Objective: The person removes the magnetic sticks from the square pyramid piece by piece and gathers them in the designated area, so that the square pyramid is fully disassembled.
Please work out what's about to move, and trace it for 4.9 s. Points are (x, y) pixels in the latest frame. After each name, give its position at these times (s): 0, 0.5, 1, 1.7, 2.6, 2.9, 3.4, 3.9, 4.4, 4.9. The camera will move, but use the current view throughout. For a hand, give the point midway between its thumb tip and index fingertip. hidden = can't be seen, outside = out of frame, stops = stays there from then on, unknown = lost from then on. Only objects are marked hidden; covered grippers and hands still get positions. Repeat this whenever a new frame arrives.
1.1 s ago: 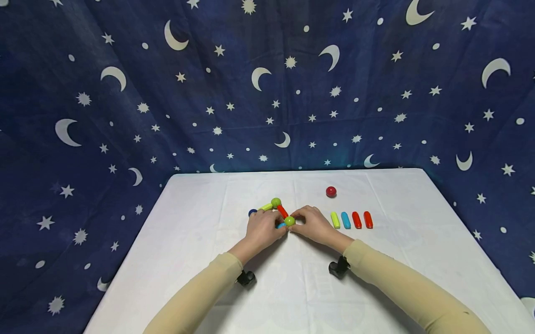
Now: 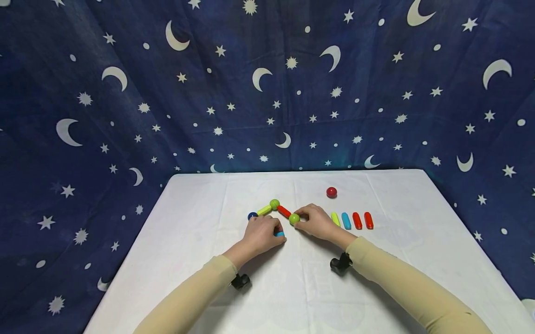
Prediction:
green magnetic ball: (294, 219) (294, 219) (295, 217) (294, 218) (293, 218) (293, 218) (320, 197) (347, 191) stops
left hand: (284, 238) (287, 218) stops
right hand: (297, 221) (296, 221) (297, 220) (296, 219) (296, 219) (296, 219) (322, 200) (350, 193) stops

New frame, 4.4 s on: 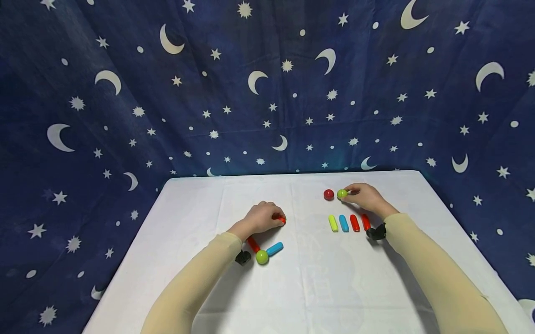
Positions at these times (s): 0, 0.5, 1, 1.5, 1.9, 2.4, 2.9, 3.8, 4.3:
left hand: (286, 223) (286, 223) (286, 223) (286, 224) (274, 216) stops
right hand: (345, 196) (345, 196) (345, 196) (346, 195) (344, 183) (294, 213) (285, 221) stops

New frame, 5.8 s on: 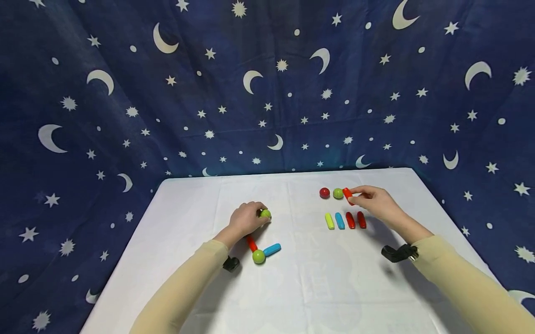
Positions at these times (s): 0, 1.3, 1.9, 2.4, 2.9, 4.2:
green magnetic ball: (265, 215) (266, 215) (266, 215) (284, 221) stops
red magnetic stick: (349, 196) (372, 219) stops
light blue magnetic stick: (272, 250) (272, 250) (272, 250) (264, 254) stops
green magnetic ball: (259, 257) (259, 257) (259, 257) (250, 250) (247, 247) (247, 247)
left hand: (270, 217) (270, 216) (270, 216) (286, 218) (277, 220) (276, 225)
right hand: (351, 197) (378, 222) (383, 208) (332, 205) (292, 221) (287, 225)

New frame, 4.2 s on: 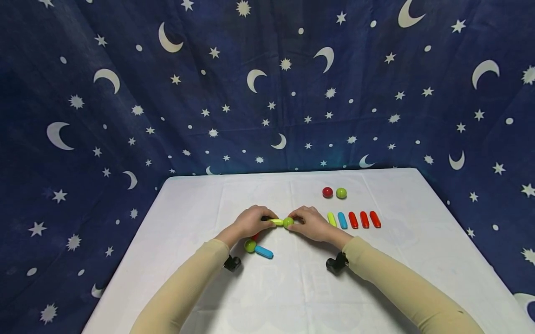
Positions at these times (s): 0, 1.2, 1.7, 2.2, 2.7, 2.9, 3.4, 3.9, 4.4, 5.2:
green magnetic ball: (288, 223) (355, 187) (355, 192) stops
right hand: (290, 224) (358, 189) (358, 193) (358, 194) (358, 193) (358, 193) (359, 193) (359, 193) (359, 193) (360, 186)

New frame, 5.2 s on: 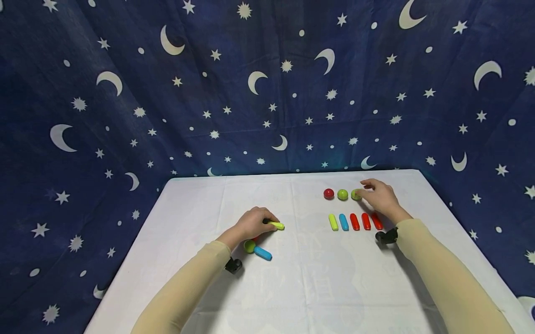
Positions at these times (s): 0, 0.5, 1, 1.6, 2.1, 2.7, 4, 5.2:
yellow-green magnetic stick: (276, 225) (282, 228) (280, 227) (285, 227) (285, 226) (296, 221) (387, 219) (387, 221)
right hand: (361, 187) (311, 199) (282, 229) (287, 231) (288, 229) (300, 224) (392, 219) (388, 195)

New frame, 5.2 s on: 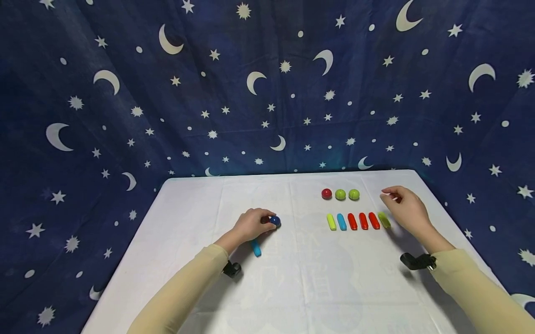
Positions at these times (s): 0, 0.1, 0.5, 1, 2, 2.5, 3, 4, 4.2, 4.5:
dark blue magnetic ball: (275, 221) (277, 223) (286, 231) (285, 230) (288, 227) (299, 217) (366, 185) (368, 194) stops
left hand: (278, 222) (280, 223) (284, 230) (275, 228) (277, 229) stops
right hand: (386, 195) (370, 194) (300, 220) (287, 232) (289, 227) (302, 219) (369, 186) (373, 196) stops

